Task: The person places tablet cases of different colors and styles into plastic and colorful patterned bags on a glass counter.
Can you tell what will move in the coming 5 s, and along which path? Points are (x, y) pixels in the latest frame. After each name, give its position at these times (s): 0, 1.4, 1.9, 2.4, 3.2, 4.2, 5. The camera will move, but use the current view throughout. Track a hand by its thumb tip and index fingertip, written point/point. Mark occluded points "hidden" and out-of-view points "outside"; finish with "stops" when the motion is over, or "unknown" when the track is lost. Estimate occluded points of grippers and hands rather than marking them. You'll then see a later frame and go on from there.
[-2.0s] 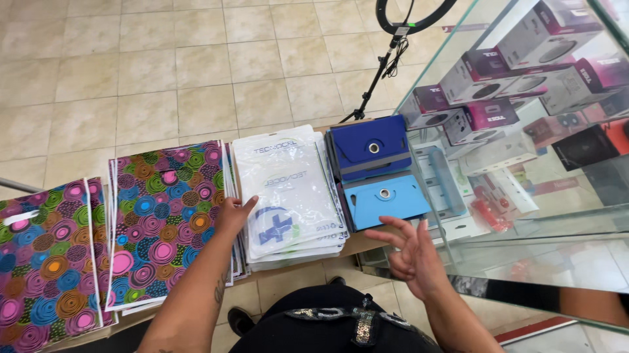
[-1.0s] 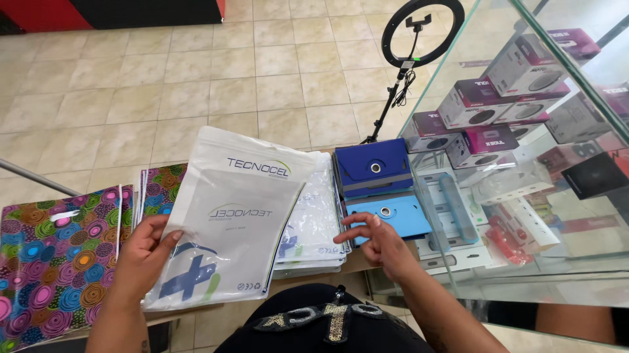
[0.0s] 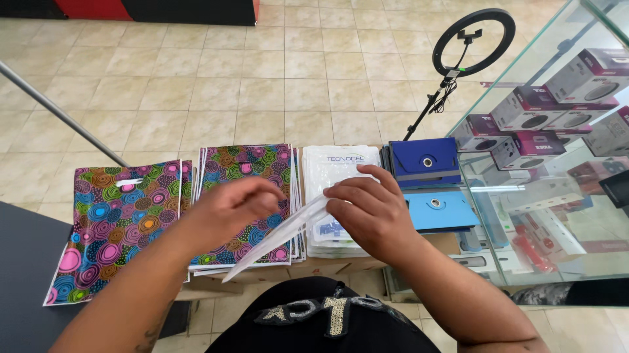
white Tecnocel plastic pouch: (280, 233) (347, 217) (284, 205) (282, 210) (285, 220) (326, 235) (318, 243)
light blue tablet case: (439, 210) (439, 210) (439, 210) (433, 213) (436, 209) (307, 251) (306, 244)
left hand: (260, 192)/(276, 191) (328, 262)/(326, 232) (250, 232)/(243, 219) (242, 228)/(249, 223) (241, 240)/(247, 231) (266, 253)/(286, 247) (252, 247)/(269, 233)
right hand: (328, 200)/(329, 208) (390, 236)/(366, 234) (464, 202)/(469, 198) (450, 231)/(457, 229) (453, 230)/(450, 232) (373, 251)/(373, 213) (371, 253)/(368, 243)

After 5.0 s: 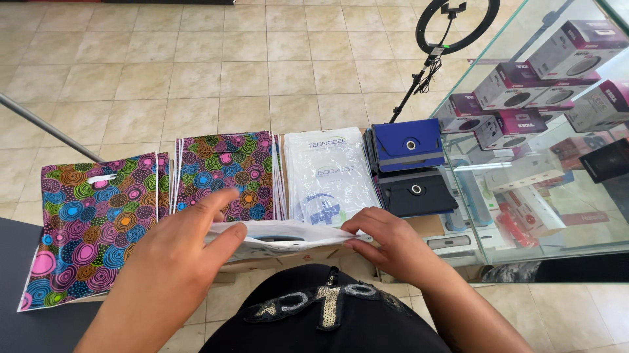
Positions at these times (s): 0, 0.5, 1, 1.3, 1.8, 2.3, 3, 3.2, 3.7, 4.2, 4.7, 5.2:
white Tecnocel plastic pouch: (290, 237) (292, 244) (294, 246) (293, 251) (295, 256) (295, 258) (324, 249) (348, 234) (397, 202) (401, 190) (423, 190) (411, 188)
light blue tablet case: (278, 238) (280, 252) (282, 258) (284, 263) hidden hidden hidden (334, 239) (374, 222) (372, 209) (392, 211) (383, 207)
colorful circle-patterned bag: (226, 176) (226, 176) (226, 176) (226, 176) (226, 176) (226, 176) (226, 176) (226, 176) (221, 200) (268, 206) stops
left hand: (217, 246)/(234, 231) (229, 255)/(245, 247) (244, 257)/(264, 238) (260, 256)/(268, 226) (275, 256)/(285, 225) (287, 257)/(290, 229) (262, 238)/(265, 236) (285, 184)/(291, 182) (263, 196)/(257, 191) (280, 246)/(291, 228) (315, 202)/(318, 209) (320, 202)/(309, 196)
right hand: (346, 244)/(343, 234) (341, 237)/(343, 235) (332, 235)/(332, 234) (329, 236)/(328, 232) (309, 248)/(307, 243) (309, 246)/(306, 247) (374, 257)/(393, 191) (358, 272)/(357, 263) (400, 235)/(407, 226) (393, 221)/(393, 216) (413, 226)/(415, 222) (407, 216)/(406, 217)

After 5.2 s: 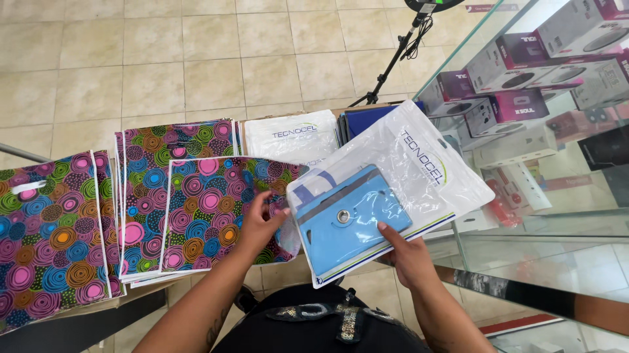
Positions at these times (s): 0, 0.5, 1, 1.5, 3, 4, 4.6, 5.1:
white Tecnocel plastic pouch: (386, 191) (382, 206) (348, 185) (346, 162) hidden hidden hidden hidden
light blue tablet case: (352, 222) (353, 225) (323, 214) (335, 209) hidden hidden hidden hidden
colorful circle-patterned bag: (231, 214) (234, 218) (234, 240) (261, 254) (63, 276) (33, 227) (61, 247) (60, 237)
left hand: (285, 207)/(275, 197) (261, 218)/(254, 190) (274, 237)/(275, 214) (231, 232)/(191, 168) (165, 285)/(196, 268) (15, 319)/outside (35, 331)/(20, 322) (45, 287)/(35, 292)
right hand: (380, 226)/(380, 224) (388, 222)/(389, 220) (338, 233)/(349, 216) (354, 212)/(351, 199) (93, 247)/(92, 230) (135, 216)/(135, 222) (130, 228)/(127, 227) (139, 226)/(141, 221)

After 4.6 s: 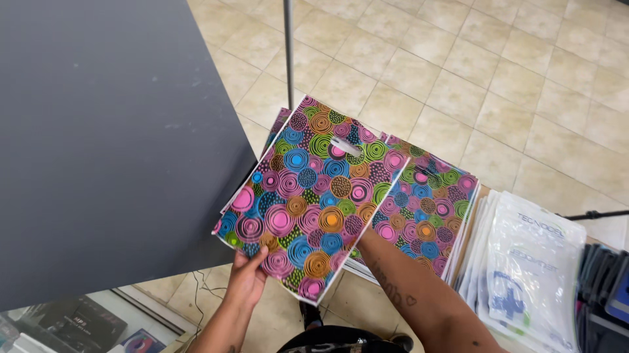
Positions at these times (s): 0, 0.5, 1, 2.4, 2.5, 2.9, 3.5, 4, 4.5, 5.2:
colorful circle-patterned bag: (310, 198) (297, 184) (299, 178) stops
white Tecnocel plastic pouch: (531, 265) (531, 265) (531, 265) outside outside outside outside (520, 321) outside outside
dark blue tablet case: (621, 289) (621, 289) (621, 289) (621, 289) (621, 289) (621, 289) (621, 289) (621, 289) outside outside
left hand: (266, 252)/(254, 235) (270, 216)/(257, 212) (286, 278)/(280, 265) (615, 304)/(605, 289) outside outside outside (473, 322)/(496, 320) outside outside
right hand: (343, 211)/(343, 209) (339, 210)/(339, 206) (396, 266)/(394, 245) outside outside outside outside outside outside/(627, 319) outside

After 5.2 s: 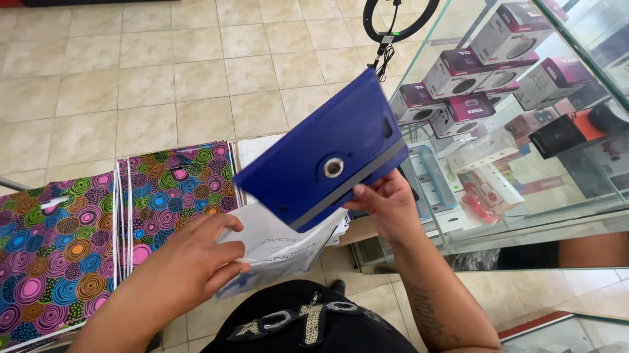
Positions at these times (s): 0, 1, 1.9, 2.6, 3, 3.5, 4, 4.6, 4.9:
white Tecnocel plastic pouch: (275, 245) (233, 253) (241, 265) (249, 259) (247, 270) (250, 261) (249, 242) (356, 182) (354, 187)
dark blue tablet case: (324, 157) (222, 270) (239, 276) (249, 266) (252, 263) (257, 259) (262, 255) (339, 206) (339, 211)
colorful circle-patterned bag: (172, 201) (172, 201) (172, 201) (172, 201) (172, 201) (172, 201) (172, 201) (186, 220) (182, 216)
left hand: (247, 267)/(233, 263) (188, 257)/(161, 260) (205, 272)/(199, 265) (220, 264)/(223, 255) (235, 267)/(245, 242) (227, 258)/(228, 263) (174, 227)/(178, 224) (226, 183)/(210, 176) (216, 195)/(212, 187)
right hand: (365, 185)/(368, 171) (309, 233)/(301, 214) (287, 238)/(284, 224) (270, 242)/(270, 239) (252, 257)/(250, 255) (257, 252)/(257, 251) (326, 239)/(351, 147) (357, 215)/(355, 219) (358, 217)/(354, 220)

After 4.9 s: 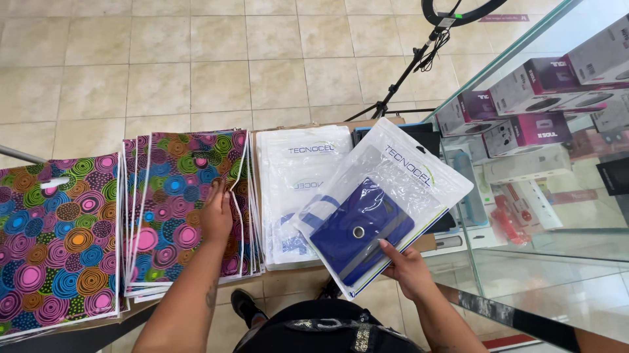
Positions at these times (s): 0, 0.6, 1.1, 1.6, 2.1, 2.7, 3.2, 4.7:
white Tecnocel plastic pouch: (381, 206) (389, 207) (398, 224) (400, 202) (393, 185) (257, 145) (233, 251) hidden
dark blue tablet case: (361, 231) (362, 234) (378, 242) (356, 220) (362, 220) (289, 204) hidden hidden
colorful circle-patterned bag: (189, 208) (251, 210) (255, 211) (264, 231) (284, 274) (272, 308) (206, 335) outside
left hand: (226, 193)/(223, 182) (305, 224)/(297, 213) (288, 211)/(288, 208) (302, 227)/(303, 222) (274, 230)/(284, 216) (221, 227)/(216, 240) (135, 265)/(124, 262) (36, 302)/(52, 301)
right hand: (382, 243)/(377, 243) (379, 244)/(374, 248) (409, 262)/(409, 257) (358, 256)/(364, 244) (364, 248)/(369, 227) (376, 279)/(370, 196) (323, 229)/(327, 214) (236, 246)/(238, 230)

